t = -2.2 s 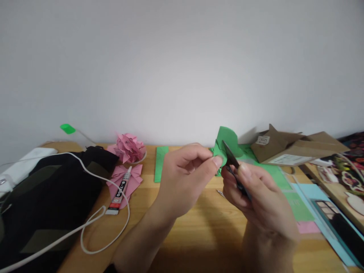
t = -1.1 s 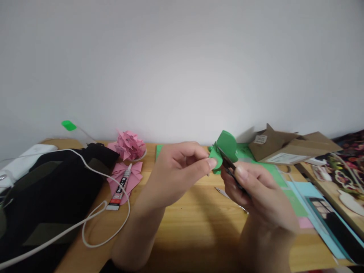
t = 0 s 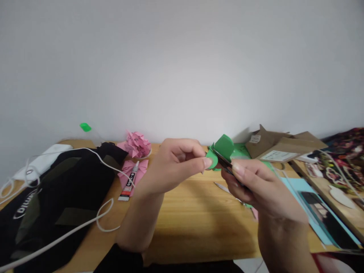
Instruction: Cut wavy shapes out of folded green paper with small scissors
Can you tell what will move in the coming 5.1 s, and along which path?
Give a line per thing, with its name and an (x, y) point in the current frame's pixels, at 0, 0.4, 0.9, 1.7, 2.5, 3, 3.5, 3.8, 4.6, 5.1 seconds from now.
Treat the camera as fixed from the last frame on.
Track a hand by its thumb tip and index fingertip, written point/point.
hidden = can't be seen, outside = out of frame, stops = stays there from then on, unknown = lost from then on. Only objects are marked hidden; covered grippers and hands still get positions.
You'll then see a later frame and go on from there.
small blue-handled scissors: (229, 167) (265, 202) (240, 227) (212, 199) (215, 202) (229, 217) (229, 217) (229, 217) (213, 202) (213, 199)
wavy green paper cutout: (223, 149) (249, 167) (230, 194) (193, 197) stops
small green paper scrap: hidden hidden (220, 217) (188, 193) (191, 197) (248, 206) (273, 218) hidden hidden hidden
plastic pack of green paper: (247, 155) (247, 155) (247, 155) (247, 155) (247, 155) (247, 155) (278, 182) (279, 179) (255, 174) (255, 174)
left hand: (214, 160)/(201, 172) (239, 191)/(217, 206) (224, 218)/(211, 234) (191, 193)/(184, 200) (194, 197)/(190, 203) (233, 208)/(231, 207) (257, 179)/(256, 183) (267, 166)/(263, 168) (187, 194)/(186, 187) (188, 215)/(186, 208)
right hand: (234, 164)/(245, 189) (266, 194)/(283, 227) (245, 221)/(260, 247) (213, 187)/(207, 203) (210, 204)/(209, 199) (250, 209)/(249, 211) (277, 218)/(275, 224) (257, 183)/(256, 181) (217, 211)/(214, 212) (202, 207)/(201, 201)

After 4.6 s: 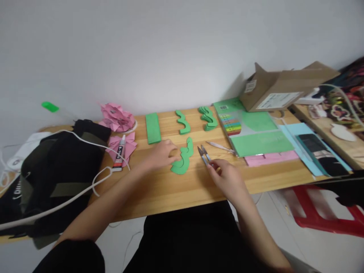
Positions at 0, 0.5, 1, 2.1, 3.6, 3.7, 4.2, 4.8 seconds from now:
wavy green paper cutout: (184, 158) (183, 158) (190, 181) (183, 166) (185, 175) (186, 178) (183, 179) (188, 196)
wavy green paper cutout: hidden hidden hidden (184, 159) (201, 178) (197, 177) (185, 181) hidden
plastic pack of green paper: (251, 127) (251, 127) (251, 127) (244, 117) (252, 126) stops
left hand: (179, 156)/(178, 151) (182, 173)/(180, 169) (193, 208)/(196, 203) (246, 157)/(245, 140) (172, 175)/(177, 164) (172, 176)/(176, 165) (175, 174)/(173, 162) (176, 170)/(171, 177)
right hand: (209, 165)/(207, 167) (193, 163)/(194, 160) (212, 190)/(212, 198) (262, 133)/(257, 133) (213, 198)/(204, 191) (210, 195)/(200, 186) (194, 200)/(183, 188) (197, 206)/(190, 205)

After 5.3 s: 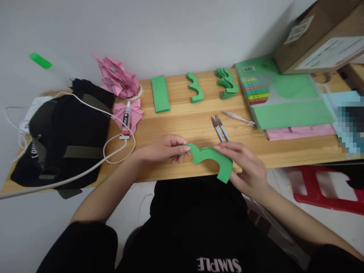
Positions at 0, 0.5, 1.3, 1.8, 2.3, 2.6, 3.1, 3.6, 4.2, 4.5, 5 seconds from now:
wavy green paper cutout: (208, 155) (202, 140) (198, 147) (199, 136) (197, 135) (199, 136) (199, 136) (198, 140) (193, 152) (198, 138) (199, 91)
left hand: (193, 150)/(188, 158) (185, 142)/(185, 147) (186, 146)/(184, 149) (188, 134)/(186, 143) (187, 132)/(186, 140) (187, 129)/(187, 141) (188, 132)/(186, 143) (187, 136)/(185, 147) (188, 142)/(183, 156) (183, 119)/(185, 139) (187, 92)/(189, 93)
right hand: (226, 161)/(214, 151) (212, 144)/(207, 137) (205, 147)/(199, 147) (203, 121)/(204, 130) (204, 119)/(205, 126) (204, 120)/(206, 126) (206, 121)/(207, 126) (205, 125)/(204, 130) (204, 141)/(199, 146) (207, 126)/(208, 133) (202, 82)/(202, 85)

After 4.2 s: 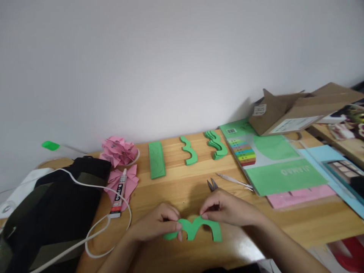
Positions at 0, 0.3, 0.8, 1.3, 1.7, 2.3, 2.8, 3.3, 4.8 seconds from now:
wavy green paper cutout: (193, 227) (197, 209) (191, 149) (188, 149) stops
left hand: (185, 229)/(182, 245) (179, 200)/(182, 219) (181, 157)/(183, 158) (187, 159)/(189, 158) (190, 163)/(192, 160) (190, 165)/(192, 162) (189, 165)/(191, 162) (189, 165)/(190, 161) (192, 166)/(190, 160)
right hand: (203, 217)/(199, 224) (204, 203)/(206, 209) (194, 145)/(195, 145) (192, 150)/(192, 149) (191, 150)/(192, 150) (194, 154)/(196, 151) (192, 155)/(194, 151) (186, 149)/(188, 143) (214, 143)/(216, 140)

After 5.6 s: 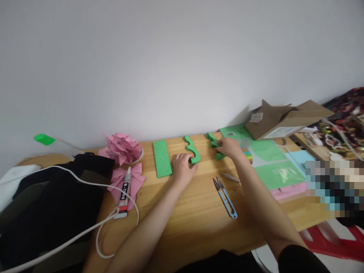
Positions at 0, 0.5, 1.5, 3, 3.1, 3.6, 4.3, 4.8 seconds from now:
right hand: (215, 148)/(217, 145) (215, 147)/(216, 145) (210, 145)/(210, 140) (214, 142)/(214, 140) (215, 142)/(214, 141) (211, 144)/(212, 139) (207, 144)/(214, 137) (207, 140)/(210, 139)

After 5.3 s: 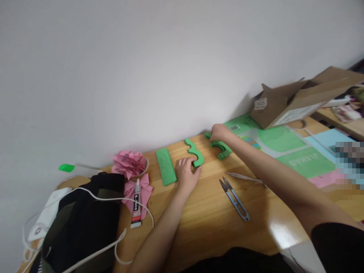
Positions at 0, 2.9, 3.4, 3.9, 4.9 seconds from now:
thick stack of wavy green cutouts: (219, 146) hidden (209, 139) (214, 138) (216, 144)

